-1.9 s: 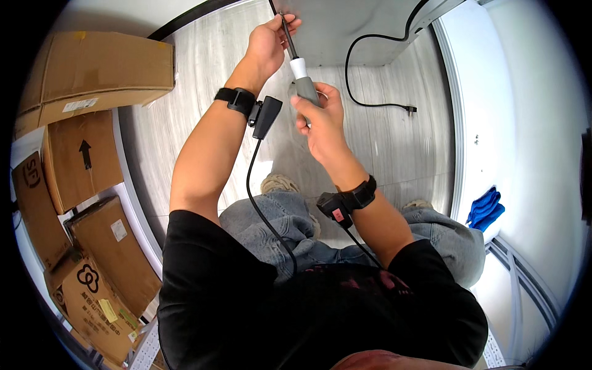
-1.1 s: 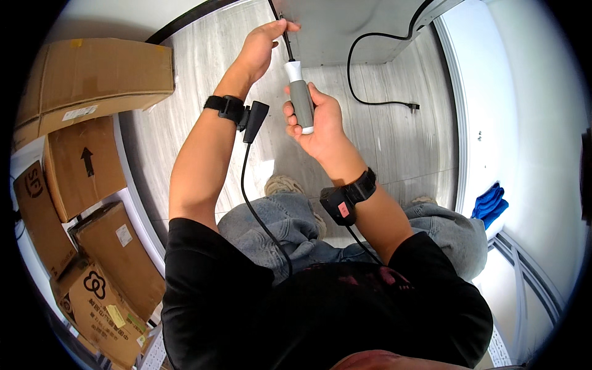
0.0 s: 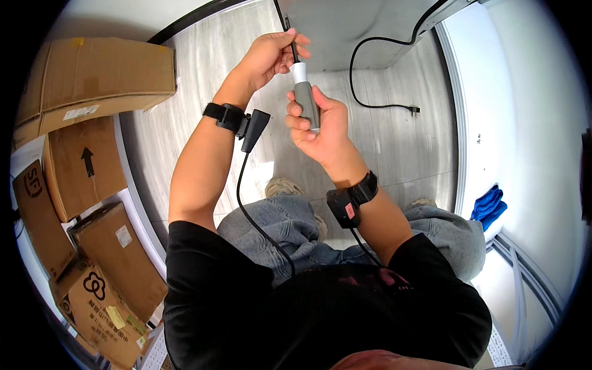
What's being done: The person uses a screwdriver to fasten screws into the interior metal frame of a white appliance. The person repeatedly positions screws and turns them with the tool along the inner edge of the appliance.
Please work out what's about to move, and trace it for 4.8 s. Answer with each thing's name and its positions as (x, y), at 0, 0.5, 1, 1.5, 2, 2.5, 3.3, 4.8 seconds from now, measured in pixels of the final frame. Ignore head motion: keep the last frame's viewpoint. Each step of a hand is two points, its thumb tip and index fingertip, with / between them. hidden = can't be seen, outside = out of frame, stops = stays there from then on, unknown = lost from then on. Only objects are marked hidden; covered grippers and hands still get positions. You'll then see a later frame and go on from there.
screwdriver with gray and white handle: (300, 76) (299, 76) (297, 77) (300, 75) (303, 75) (302, 78) (303, 76) (520, 157)
left hand: (293, 33)/(303, 45) (297, 35)/(303, 45) (295, 36)/(302, 44) (295, 33)/(302, 40) (299, 34)/(299, 42) (296, 34)/(297, 36) (299, 30)/(304, 29) (459, 131)/(459, 127)
right hand: (314, 87)/(295, 98) (314, 88)/(296, 96) (315, 87)/(294, 97) (313, 82)/(299, 94) (315, 84)/(303, 94) (316, 83)/(303, 94) (321, 82)/(303, 94) (521, 170)/(518, 171)

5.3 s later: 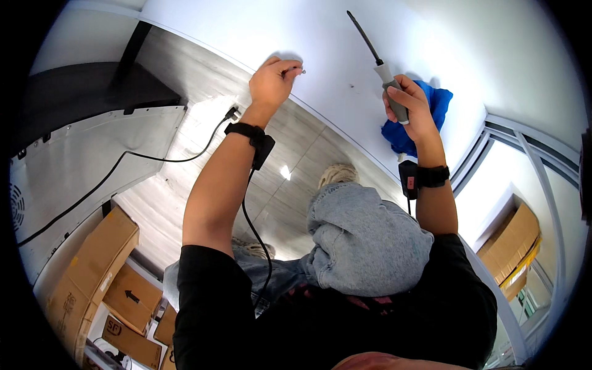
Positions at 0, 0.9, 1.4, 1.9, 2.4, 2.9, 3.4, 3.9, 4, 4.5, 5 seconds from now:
screwdriver with gray and white handle: (384, 72) (276, 80) (194, 109) (183, 130) (187, 132) (183, 128) (183, 127) (189, 123) stops
small metal screw: hidden (208, 85) (156, 125) (172, 115) (167, 103) (161, 98) (161, 99) (157, 101) stops
left hand: (297, 70)/(297, 65) (203, 88)/(209, 84) (154, 130)/(158, 123) (168, 117)/(172, 114) (162, 101)/(166, 98) (158, 99)/(162, 97) (157, 100)/(161, 97) (164, 102)/(175, 101) (163, 103)/(173, 102) (167, 102)/(179, 102) (168, 102)/(177, 104)
right hand: (388, 88)/(387, 88) (292, 90)/(295, 82) (210, 114)/(216, 101) (200, 137)/(197, 121) (193, 149)/(201, 134) (189, 145)/(197, 131) (190, 135)/(200, 127) (202, 126)/(210, 125) (199, 131)/(209, 127) (199, 129)/(205, 133) (197, 129)/(201, 137)

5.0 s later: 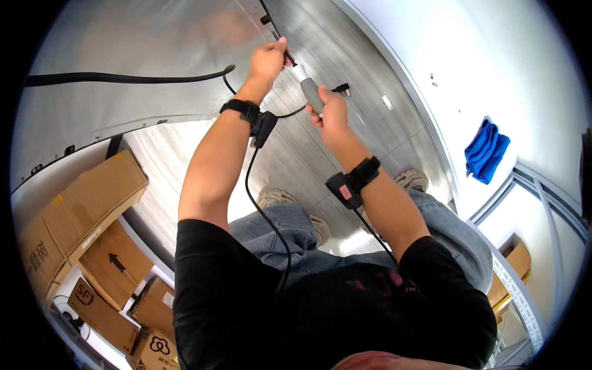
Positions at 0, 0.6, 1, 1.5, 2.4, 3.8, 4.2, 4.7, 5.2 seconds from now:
screwdriver with gray and white handle: (300, 73) (300, 71) (300, 71) (298, 71) (298, 72) (437, 113) (437, 121) (434, 122) (367, 104)
small metal screw: hidden hidden hidden hidden hidden (429, 75) (427, 74) (425, 74) (337, 46)
left hand: (284, 43)/(292, 50) (289, 49)/(298, 57) (290, 48)/(300, 57) (286, 46)/(295, 53) (282, 54)/(289, 51) (419, 76)/(421, 71) (425, 73)/(427, 69) (423, 67)/(421, 66) (329, 41)/(339, 47)
right hand: (318, 85)/(311, 96) (314, 81)/(303, 94) (316, 79)/(306, 91) (316, 78)/(302, 96) (310, 83)/(306, 93) (434, 124)/(429, 126) (434, 131)/(429, 133) (429, 133)/(427, 133) (372, 121)/(376, 116)

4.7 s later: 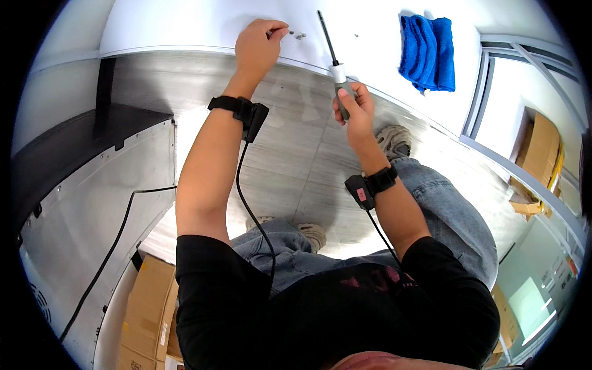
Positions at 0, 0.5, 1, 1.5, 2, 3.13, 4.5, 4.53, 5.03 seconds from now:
screwdriver with gray and white handle: (339, 73) (247, 122) (194, 193) (193, 227) (185, 227) stops
small metal screw: (290, 32) (172, 112) (155, 218) (162, 224) (159, 208) (155, 206) (150, 219) (150, 220) (149, 224)
left hand: (283, 28)/(284, 27) (165, 114)/(176, 109) (150, 220)/(154, 214) (159, 226)/(163, 221) (155, 213)/(155, 207) (153, 213)/(155, 206) (161, 219)/(164, 210) stops
right hand: (339, 90)/(340, 90) (260, 136)/(265, 124) (209, 195)/(204, 182) (207, 233)/(207, 220) (193, 230)/(200, 228) (192, 230)/(198, 231) (190, 224)/(196, 233) (188, 226)/(195, 234) (186, 230)/(194, 241)

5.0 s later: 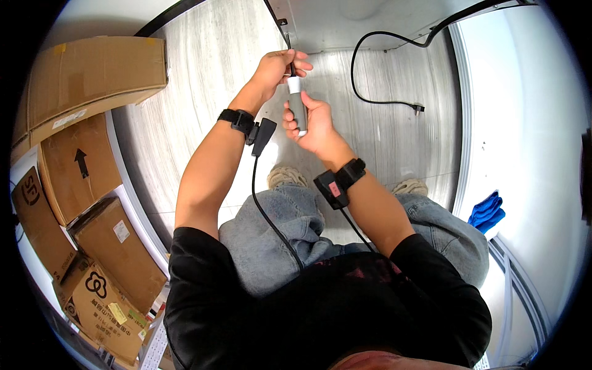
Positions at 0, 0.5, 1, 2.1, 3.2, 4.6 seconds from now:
screwdriver with gray and white handle: (294, 85) (296, 85) (295, 84) (297, 85) (303, 83) (342, 89)
left hand: (293, 50)/(302, 58) (291, 51)/(301, 55) (290, 49)/(299, 54) (292, 52)/(296, 54) (290, 48)/(299, 43) (324, 60)/(317, 62)
right hand: (301, 91)/(290, 105) (305, 93)/(290, 105) (306, 95)/(291, 107) (312, 94)/(293, 108) (318, 93)/(298, 100) (346, 100)/(349, 104)

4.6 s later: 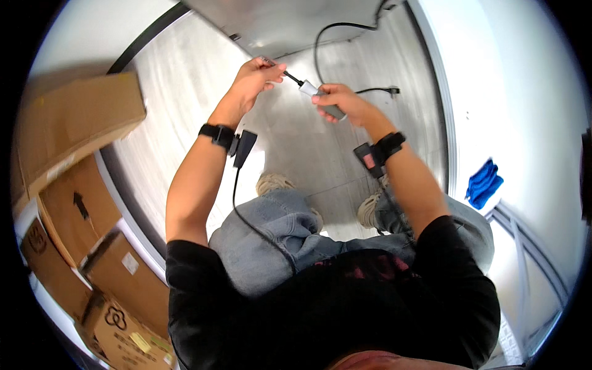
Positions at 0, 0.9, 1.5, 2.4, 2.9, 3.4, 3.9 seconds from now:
screwdriver with gray and white handle: (308, 89) (489, 140) (486, 138) (428, 85) (307, 90) (279, 107) (272, 100)
small metal screw: hidden (465, 109) (457, 102) (366, 57) (258, 74) (259, 69) (256, 63)
left hand: (284, 65)/(278, 67) (459, 106)/(457, 101) (460, 104)/(458, 102) (355, 58)/(363, 56) (255, 76)/(261, 74) (256, 71)/(260, 68) (253, 61)/(259, 60)
right hand: (313, 98)/(318, 102) (489, 146)/(483, 150) (485, 144)/(481, 149) (441, 95)/(444, 93) (321, 107)/(326, 90) (283, 118)/(284, 117) (275, 107)/(276, 114)

